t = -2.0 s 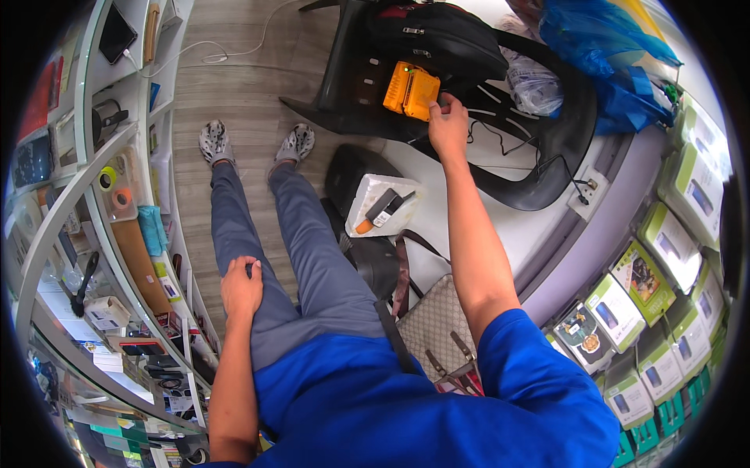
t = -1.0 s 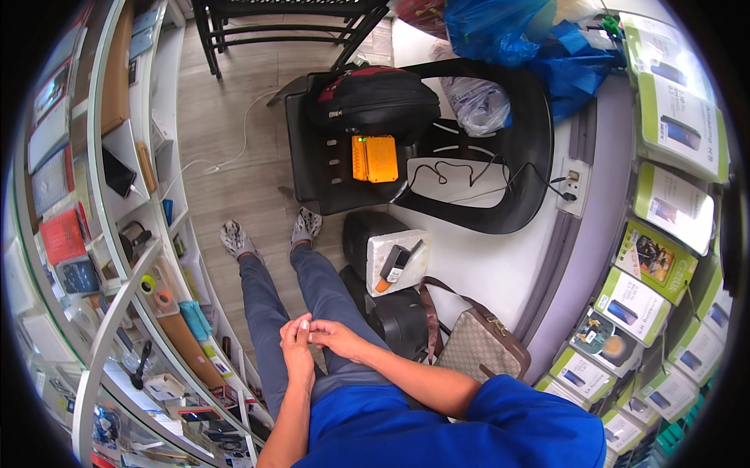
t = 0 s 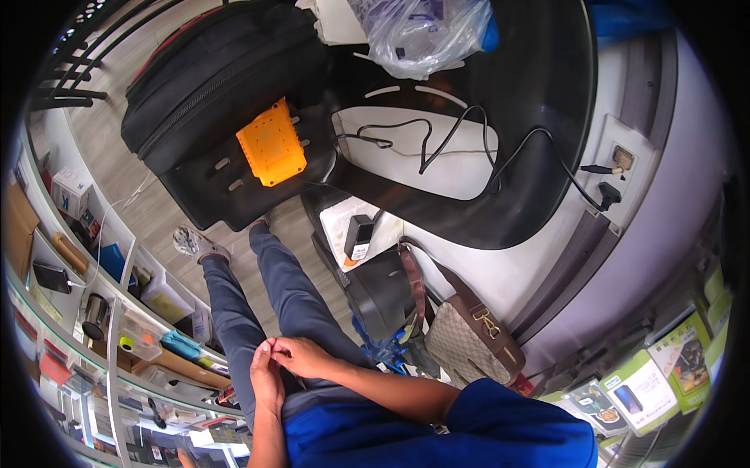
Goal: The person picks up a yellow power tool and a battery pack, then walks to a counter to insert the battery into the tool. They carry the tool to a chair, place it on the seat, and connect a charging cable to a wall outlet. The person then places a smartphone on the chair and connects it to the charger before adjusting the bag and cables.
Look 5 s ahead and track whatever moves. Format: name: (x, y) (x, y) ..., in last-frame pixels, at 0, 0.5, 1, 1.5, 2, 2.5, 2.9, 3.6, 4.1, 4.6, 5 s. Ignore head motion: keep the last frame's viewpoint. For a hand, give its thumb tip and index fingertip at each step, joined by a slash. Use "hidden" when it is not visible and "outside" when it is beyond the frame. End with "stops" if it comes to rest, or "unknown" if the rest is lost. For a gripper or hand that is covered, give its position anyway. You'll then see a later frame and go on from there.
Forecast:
left hand: (264, 344)/(274, 341) (262, 340)/(270, 335) (261, 337)/(266, 331) (256, 339)/(263, 333) (254, 343)/(261, 339) (252, 339)/(260, 337) (254, 333)/(261, 331) (254, 331)/(261, 331) (242, 342)/(249, 351) (242, 351)/(250, 363) (237, 356)/(247, 369)

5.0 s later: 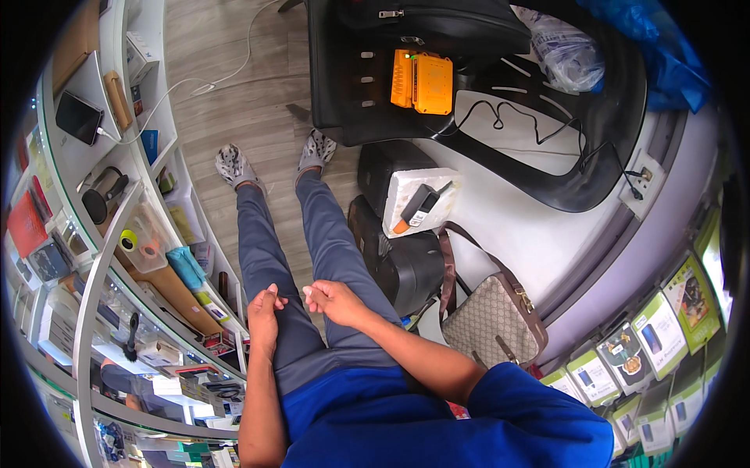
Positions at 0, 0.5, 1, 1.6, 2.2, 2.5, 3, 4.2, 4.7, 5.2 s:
left hand: (272, 285)/(278, 303) (272, 285)/(279, 296) (278, 286)/(283, 286) (277, 284)/(281, 291) (275, 278)/(281, 284) (279, 274)/(287, 278) (221, 275)/(227, 274) (203, 303)/(211, 298) (191, 290)/(194, 285) (305, 200)/(288, 192)
right hand: (305, 288)/(310, 303) (300, 291)/(309, 305) (303, 290)/(311, 303) (297, 300)/(307, 311) (309, 293)/(311, 297) (316, 274)/(318, 270) (299, 274)/(305, 270) unknown

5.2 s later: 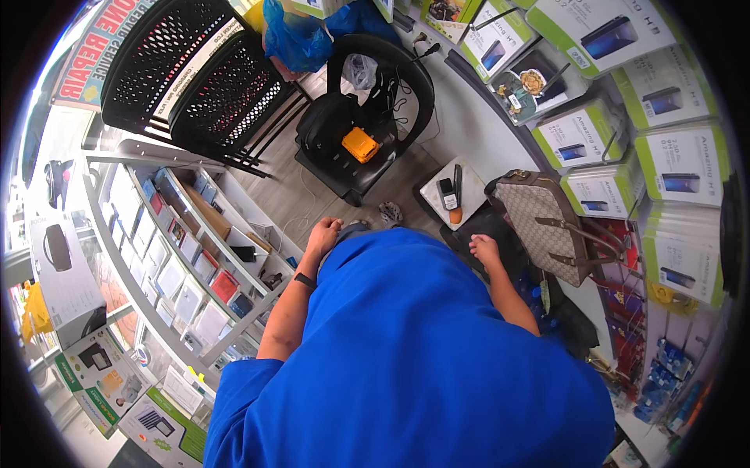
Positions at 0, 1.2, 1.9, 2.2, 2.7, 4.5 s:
black and red backpack: (327, 122) (333, 115) (290, 125) (250, 150) (290, 202) (552, 276)
left hand: (339, 221)/(338, 226) (329, 127)/(310, 112) (278, 124)/(274, 119) (235, 141)/(234, 138) (278, 198)/(275, 190) (569, 270)/(561, 264)
right hand: (472, 236)/(469, 238) (443, 340)/(442, 341) (441, 328)/(441, 331) (439, 310)/(439, 312) (439, 302)/(436, 304) (455, 401)/(454, 395)

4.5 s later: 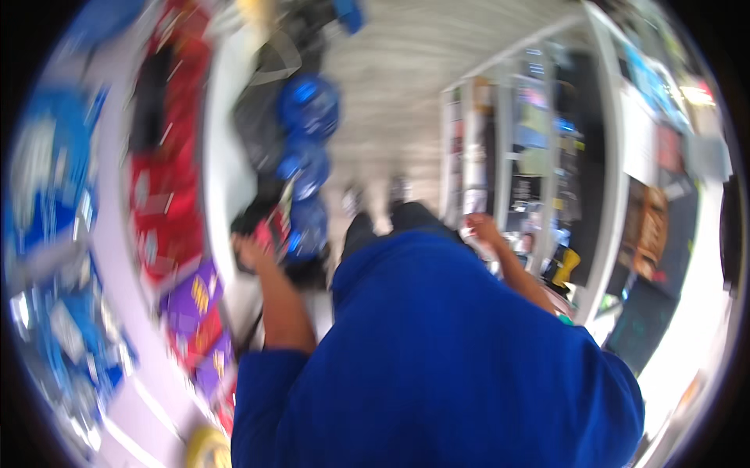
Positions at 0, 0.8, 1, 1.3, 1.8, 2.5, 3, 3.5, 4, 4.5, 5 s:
black smartphone: hidden hidden hidden hidden hidden hidden hidden hidden (454, 392) (418, 435) (416, 467)
white charging cable: (402, 365) (402, 365) (402, 365) (402, 365) (402, 365) (402, 365) (402, 365) (402, 365) (407, 362) (400, 381) (399, 414)
left hand: (240, 237)/(244, 230) (386, 98)/(377, 98) (422, 77)/(411, 77) (451, 108)/(439, 105) (452, 200)/(440, 196) (462, 262)/(454, 250) (499, 451)/(511, 451) (526, 441)/(537, 428) (512, 444)/(525, 440) (522, 436)/(531, 425) (520, 444)/(525, 440)
right hand: (472, 219)/(466, 219) (472, 180)/(467, 178) (449, 232)/(446, 232) (379, 287)/(373, 276) (444, 368)/(441, 361) (408, 321)/(402, 316) (404, 365)/(401, 360) (442, 390)/(440, 388) (454, 385)/(447, 382) (412, 432)/(418, 423) (402, 465)/(418, 457)

